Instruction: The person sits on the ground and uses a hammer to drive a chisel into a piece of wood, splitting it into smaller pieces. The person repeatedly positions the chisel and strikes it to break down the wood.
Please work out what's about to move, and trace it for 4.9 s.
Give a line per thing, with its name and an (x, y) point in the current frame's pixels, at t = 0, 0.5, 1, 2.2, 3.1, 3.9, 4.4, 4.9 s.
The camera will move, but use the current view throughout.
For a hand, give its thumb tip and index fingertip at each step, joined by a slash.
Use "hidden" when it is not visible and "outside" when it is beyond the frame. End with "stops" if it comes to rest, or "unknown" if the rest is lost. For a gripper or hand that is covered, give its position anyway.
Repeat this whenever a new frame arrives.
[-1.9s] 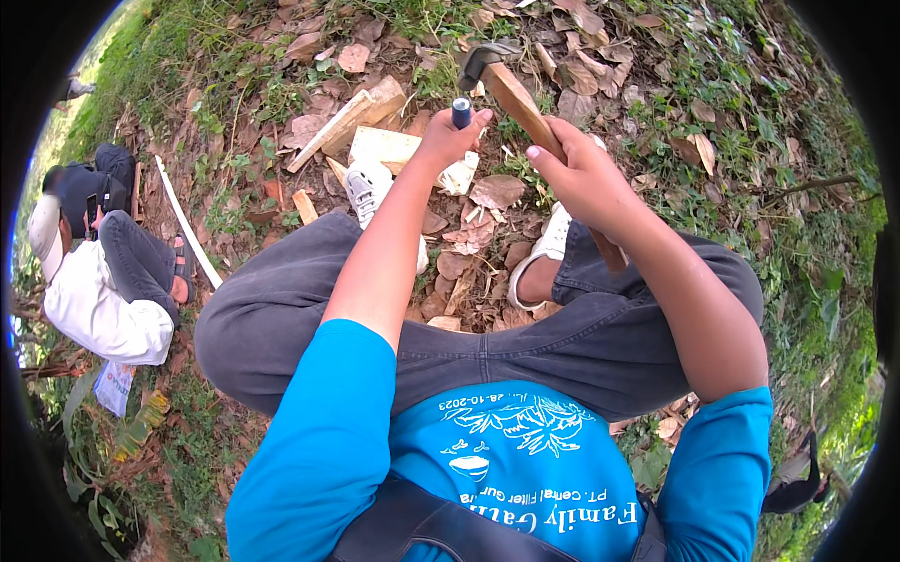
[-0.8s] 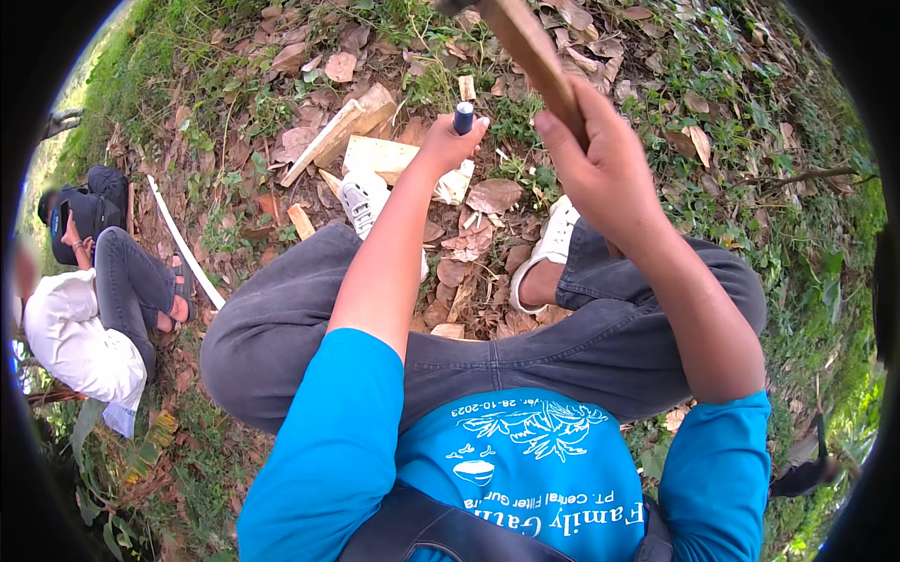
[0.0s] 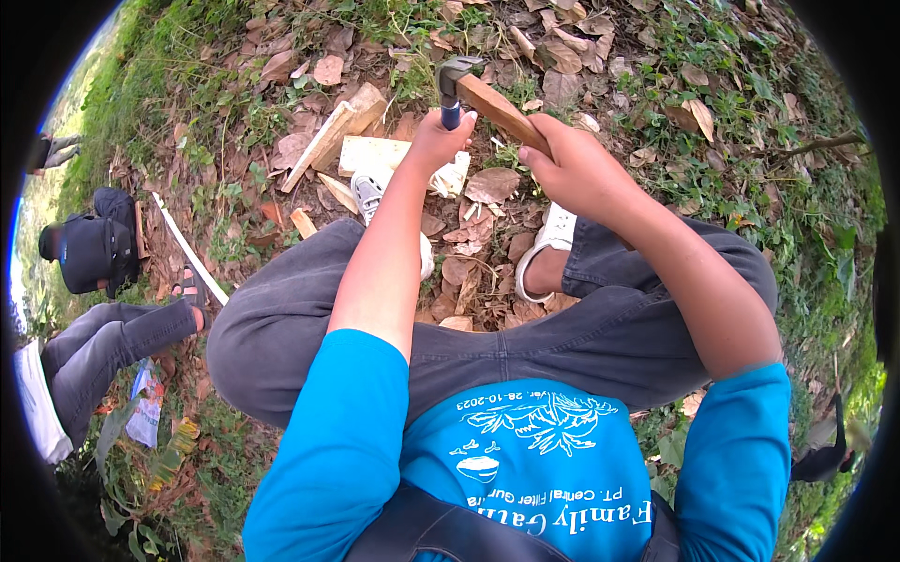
claw hammer with wooden handle: (512, 121) (542, 88) (544, 80) (532, 108) (505, 141) (526, 131) (585, 109) (586, 85)
chisel with blue handle: (450, 119) (455, 110) hidden (437, 122) (445, 135) (444, 140) (456, 103) (441, 115)
left hand: (475, 115)/(468, 128) (478, 107)/(470, 123) (499, 95)/(488, 104) (461, 110)/(453, 126) (470, 132)/(464, 140) (463, 130)/(456, 142) (476, 104)/(462, 112) (507, 105)/(495, 113)
right hand: (519, 147)/(527, 129) (534, 125)/(533, 108) (541, 109)/(539, 105) (522, 138)/(522, 124) (515, 180)/(515, 145) (525, 155)/(525, 139) (563, 113)/(539, 100) (579, 104)/(565, 112)

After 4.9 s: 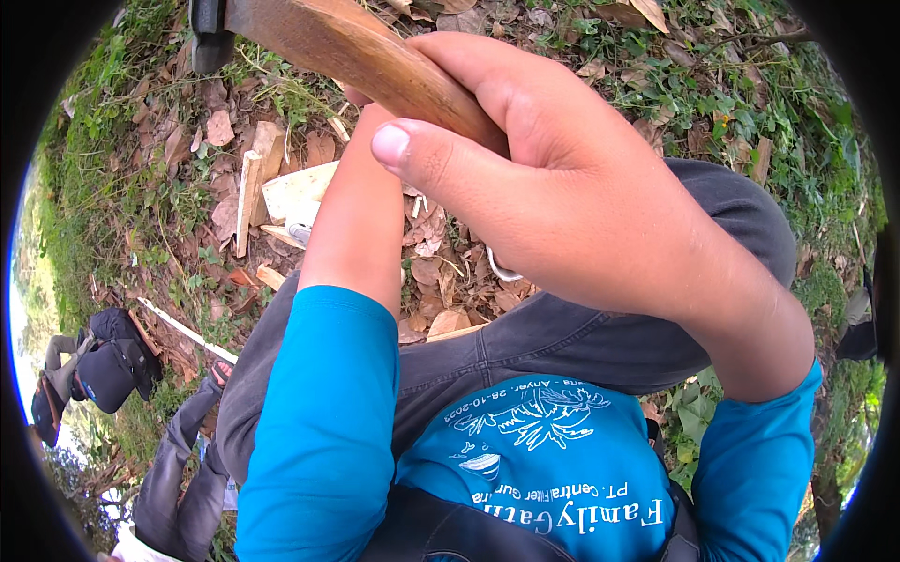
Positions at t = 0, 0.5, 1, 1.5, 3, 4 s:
claw hammer with wooden handle: (415, 84) (427, 124) (415, 161) (385, 138) (375, 82) (369, 152)
chisel with blue handle: (343, 121) (328, 151) (342, 189) (347, 142) (387, 81) (326, 152)
left hand: (416, 71)/(408, 84) (351, 127)/(354, 148) (358, 159)/(366, 176) (372, 132)/(374, 144) (407, 90)/(400, 99) (356, 122)/(349, 152)
right hand: (402, 141)/(409, 137) (376, 180)/(360, 123) (372, 214)/(356, 150) (399, 169)/(394, 135) (328, 143)/(343, 77) (355, 230)/(347, 149)

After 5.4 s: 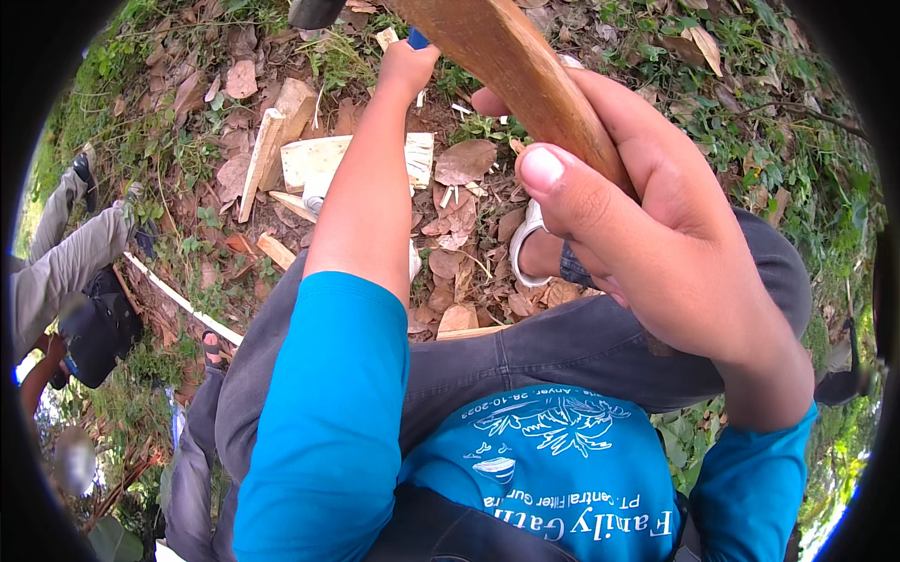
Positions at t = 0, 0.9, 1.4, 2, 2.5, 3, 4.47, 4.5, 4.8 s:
claw hammer with wooden handle: (541, 98) (539, 165) (829, 247) (469, 193) (698, 58) hidden (565, 132) (562, 133) (538, 135)
chisel with blue handle: (419, 53) (337, 128) (380, 105) (385, 80) (383, 119) (377, 120) (334, 153) (335, 152) (326, 171)
left hand: (426, 50)/(419, 64) (358, 103)/(356, 114) (403, 110)/(387, 107) (398, 118)/(389, 103) (404, 121)/(389, 116) (401, 118)/(385, 110) (325, 158)/(321, 158) (323, 159)/(319, 158) (323, 185)/(309, 180)
right hand: (512, 168)/(471, 105) (487, 238)/(451, 132) (725, 345)/(636, 28) (487, 209)/(482, 173) (673, 124)/outside (630, 82)/outside (533, 179)/(510, 148) (533, 178)/(508, 148) (500, 175)/(485, 146)

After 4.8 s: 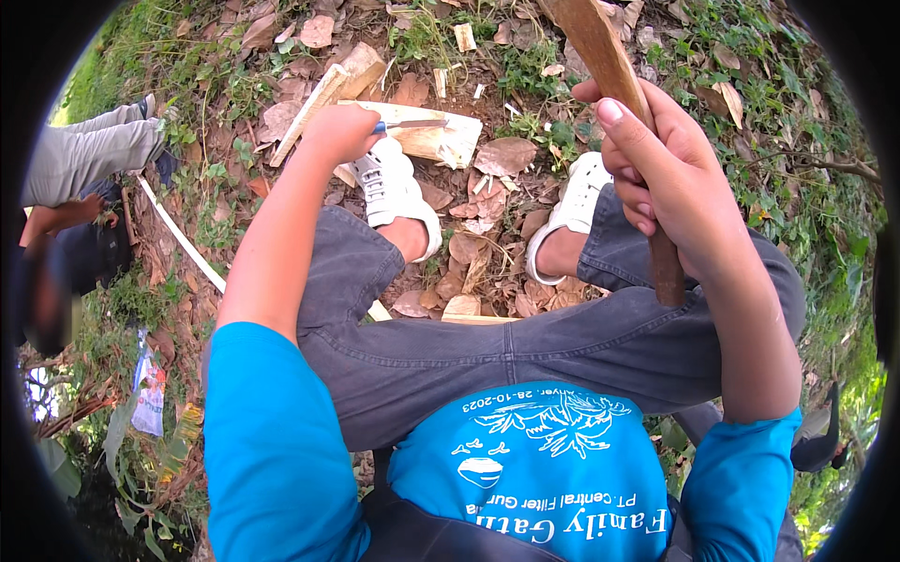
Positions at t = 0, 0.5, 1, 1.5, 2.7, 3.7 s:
claw hammer with wooden handle: (623, 91) (603, 91) (609, 103) (606, 87) (734, 71) (579, 63)
chisel with blue handle: (385, 126) (426, 86) (452, 78) (460, 78) (466, 82) (451, 88)
left hand: (378, 137)/(366, 130) (440, 85)/(434, 73) (465, 86)/(451, 71) (473, 89)/(456, 74) (480, 98)/(463, 78) (468, 98)/(452, 86)
right hand: (599, 102)/(578, 97) (574, 109)/(556, 94) (585, 120)/(569, 100) (588, 116)/(580, 99) (665, 99)/(654, 64) (577, 109)/(574, 99)

